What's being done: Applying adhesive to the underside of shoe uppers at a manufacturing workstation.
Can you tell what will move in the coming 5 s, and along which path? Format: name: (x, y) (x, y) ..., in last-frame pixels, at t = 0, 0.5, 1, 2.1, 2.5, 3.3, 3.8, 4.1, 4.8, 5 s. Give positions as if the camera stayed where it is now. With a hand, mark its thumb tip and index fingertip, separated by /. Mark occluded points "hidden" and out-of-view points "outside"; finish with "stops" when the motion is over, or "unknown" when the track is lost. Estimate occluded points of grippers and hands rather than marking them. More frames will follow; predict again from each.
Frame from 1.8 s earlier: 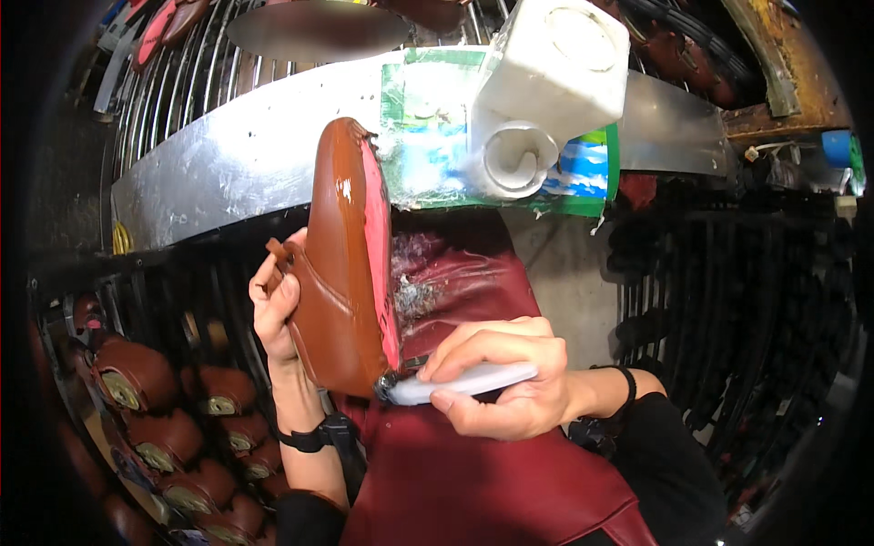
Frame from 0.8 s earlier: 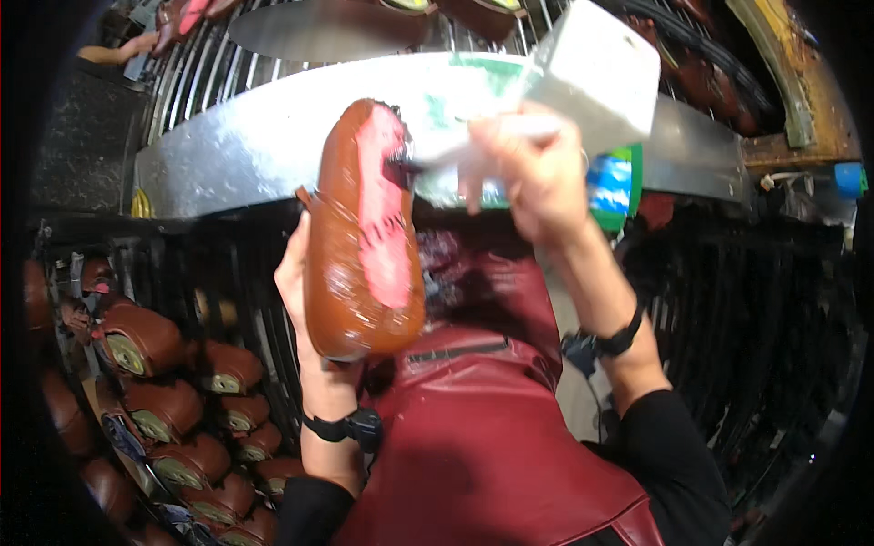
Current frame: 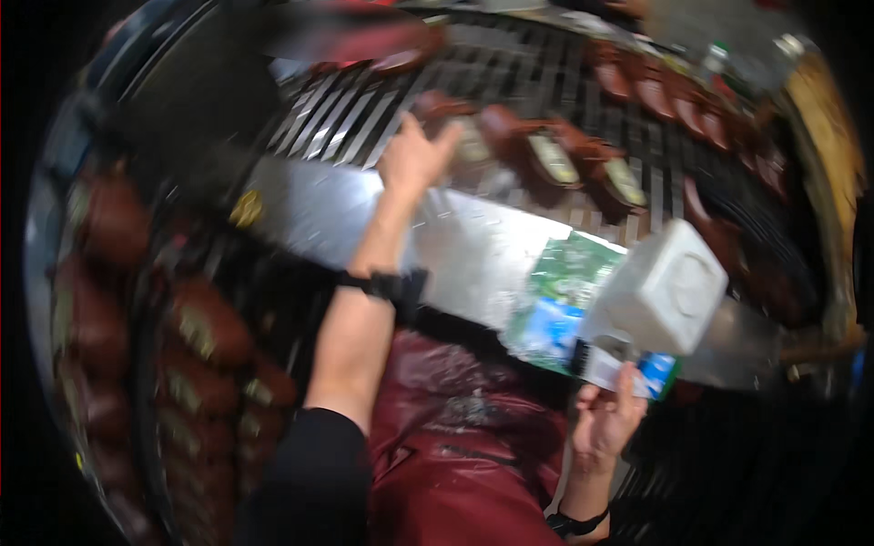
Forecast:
white-handled glue brush: (609, 370) (613, 383) (615, 372) (519, 410) (548, 425) (593, 340) (622, 369) (614, 363) (518, 473) (523, 459)
brown leather shoe upper: (208, 325) (234, 312) (377, 329) (452, 360) (463, 363) (484, 268) (455, 341) (473, 381) (458, 364) (453, 358)
left hand: (453, 132)/(414, 133) (216, 272)/(189, 283) (380, 384)/(369, 327) (448, 351)/(443, 329) (462, 348)/(457, 318) (468, 313)/(484, 243) (413, 357)/(415, 310) (432, 394)/(442, 350) (426, 348)/(445, 323) (422, 337)/(445, 321)
right hand: (631, 365)/(620, 366) (628, 383)/(623, 374) (616, 363)/(614, 361) (511, 414)/(510, 406) (540, 429)/(540, 412) (577, 353)/(577, 323) (619, 361)/(621, 359) (636, 357)/(622, 360) (500, 472)/(507, 465) (503, 461)/(513, 452)

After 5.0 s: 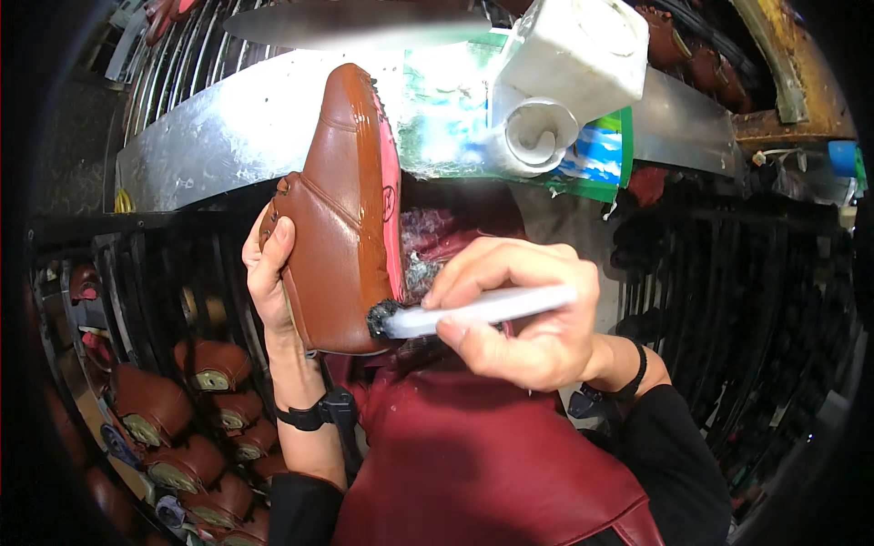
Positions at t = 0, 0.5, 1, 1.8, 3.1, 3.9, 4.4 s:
white-handled glue brush: (474, 310) (484, 144) (517, 162) (540, 149) (400, 158) (431, 315) (454, 276)
brown leather shoe upper: (339, 225) (337, 197) (264, 41) (301, 2) stops
brown leather shoe upper: (212, 366) (212, 366) (204, 360) (192, 351) (333, 222) stops
left hand: (283, 217)/(306, 186) (294, 213)/(338, 179) (239, 23)/(228, 18) (222, 331)/(199, 342) (325, 232)/(307, 225) (318, 215)/(304, 201) (322, 198)/(299, 164)
right hand: (445, 327)/(454, 306) (466, 173)/(430, 130) (539, 143)/(512, 161) (574, 128)/(550, 133) (391, 154)/(390, 153) (424, 330)/(403, 308) (435, 293)/(429, 269)

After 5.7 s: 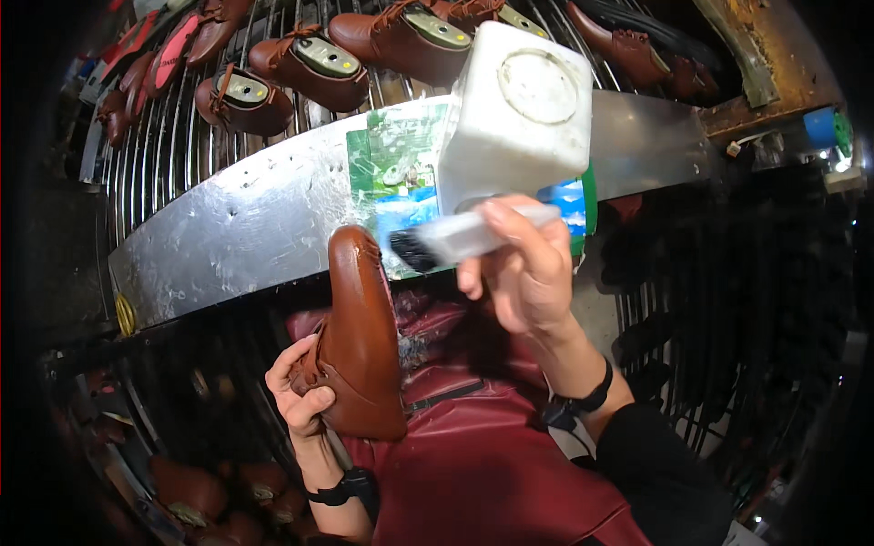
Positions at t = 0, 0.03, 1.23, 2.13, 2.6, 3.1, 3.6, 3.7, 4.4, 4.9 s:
white-handled glue brush: (468, 233) (463, 235) (407, 396) (429, 221) (461, 224) (466, 233) (506, 222) (506, 230) (365, 240) (417, 419)
brown leather shoe upper: (355, 341) (356, 344) (291, 329) (205, 189) (210, 118) stops
brown leather shoe upper: (264, 482) (264, 482) (264, 482) hidden hidden (261, 474) (253, 395) (242, 375) (303, 331) (305, 346)
left hand: (325, 395)/(310, 334) (325, 396)/(311, 334) (265, 343)/(268, 310) (165, 178)/(170, 164) (195, 123)/(152, 146) (258, 479)/(264, 481) (274, 407)/(254, 390) (258, 424)/(241, 371) (326, 341)/(300, 337) (318, 331)/(293, 317)
right hand: (500, 209)/(484, 220) (486, 212)/(472, 223) (424, 414)/(358, 401) (446, 210)/(425, 217) (485, 206)/(467, 213) (488, 215)/(472, 221) (503, 219)/(507, 209) (501, 223)/(502, 217) (350, 242)/(352, 242) (411, 428)/(399, 418)

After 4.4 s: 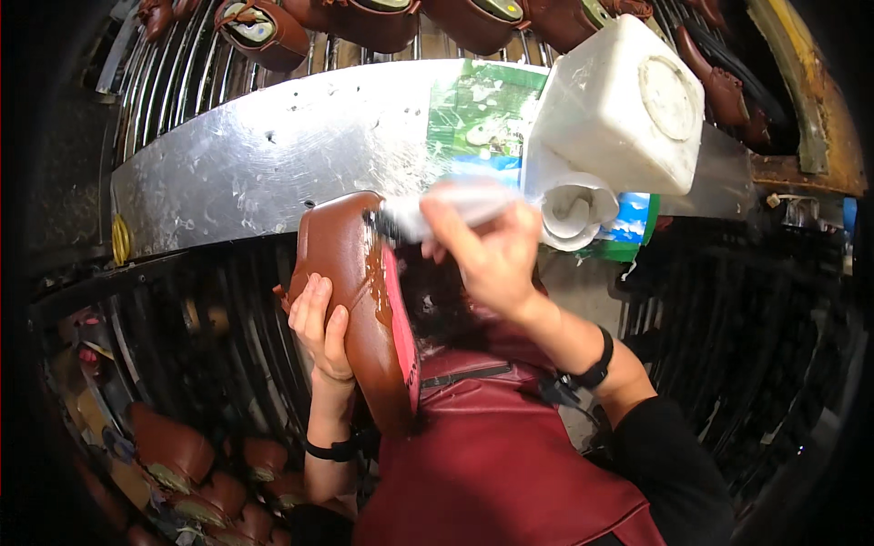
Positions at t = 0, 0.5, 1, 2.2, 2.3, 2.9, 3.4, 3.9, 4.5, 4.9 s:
white-handled glue brush: (448, 210) (474, 422) (516, 419) (589, 231) (593, 233) (509, 368) (512, 434) (556, 369) (506, 254) (576, 235)
brown leather shoe upper: (358, 307) (357, 317) (376, 329) (367, 282) (382, 293) (390, 315) (360, 312) (339, 287) (229, 187) (244, 59)
left hand: (360, 309)/(337, 304) (357, 299)/(335, 281) (373, 281)/(333, 240) (334, 332)/(314, 269) (351, 343)/(332, 281) (328, 339)/(355, 271) (298, 298)/(331, 257) (281, 281)/(334, 246) (171, 171)/(194, 144) (242, 22)/(206, 34)
right hand: (430, 209)/(430, 208) (463, 430)/(455, 421) (499, 428)/(494, 413) (593, 220)/(584, 216) (608, 218)/(588, 221) (509, 370)/(500, 364) (490, 442)/(494, 424) (551, 387)/(487, 376) (532, 247)/(499, 256) (595, 230)/(579, 231)

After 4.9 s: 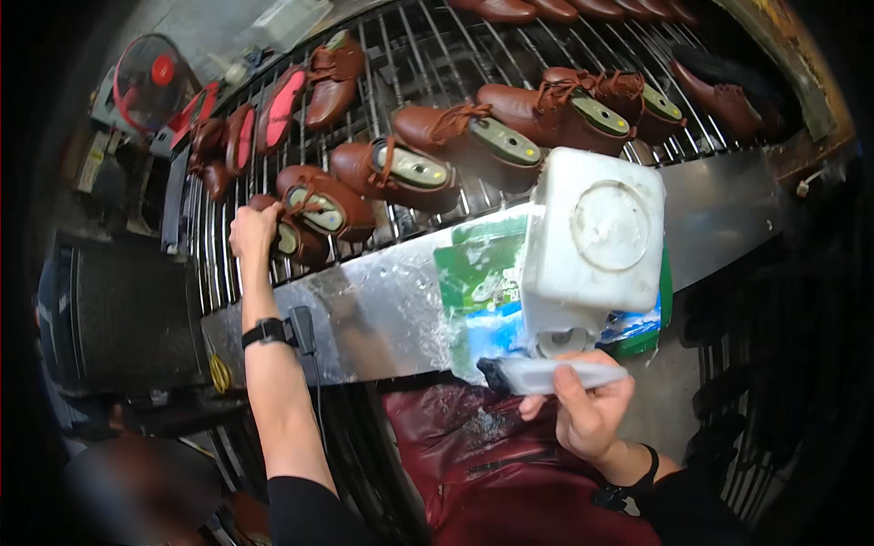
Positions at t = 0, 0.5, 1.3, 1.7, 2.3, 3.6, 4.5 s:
white-handled glue brush: (549, 375) (627, 378) (615, 382) (625, 330) (619, 326) (437, 356) (483, 493)
brown leather shoe upper: (289, 235) (289, 223) (280, 203) (298, 201) stops
brown leather shoe upper: hidden hidden hidden hidden outside (352, 459) (392, 502)
left hand: (276, 204)/(250, 213) (423, 151)/(370, 155) (317, 216)/(257, 201) (317, 249)/(266, 243) outside/(344, 542) (396, 441)/(386, 442) (399, 436)/(381, 427)
right hand: (564, 368)/(553, 370) (633, 382)/(620, 371) (651, 374)/(630, 371) (655, 323)/(634, 322) (646, 320)/(637, 314) (422, 358)/(425, 354) (473, 506)/(463, 498)

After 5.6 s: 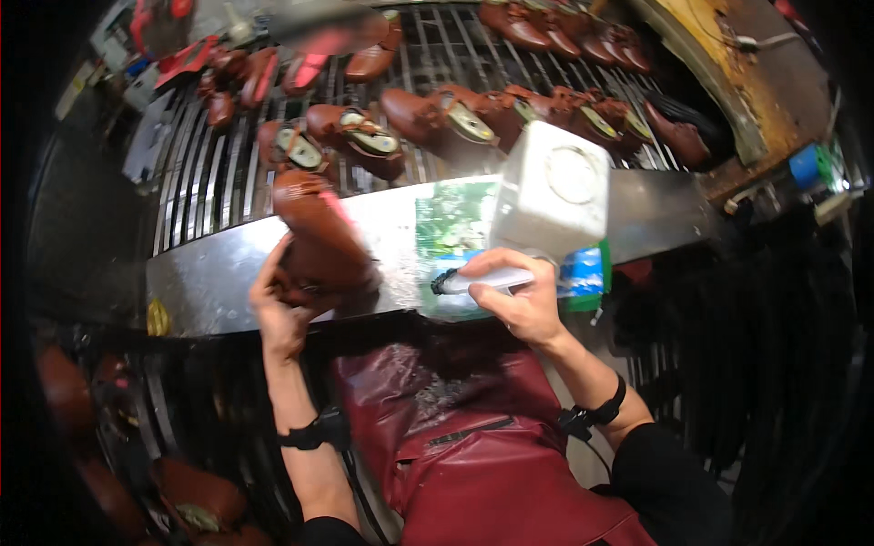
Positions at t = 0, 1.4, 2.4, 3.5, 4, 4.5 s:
white-handled glue brush: (482, 280) (498, 420) (487, 316) (513, 268) (516, 302) (541, 285)
brown leather shoe upper: (321, 246) (385, 366) (360, 347) (264, 157) stops
left hand: (328, 290)/(291, 235) (352, 368)/(359, 328) (395, 355)/(366, 325) (258, 214)/(227, 219) (332, 510)/(328, 512) (310, 428)/(290, 408)
right hand: (479, 288)/(476, 270) (483, 424)/(483, 418) (468, 331)/(449, 312) (534, 252)/(517, 250) (526, 286)/(512, 283) (531, 281)/(531, 276)

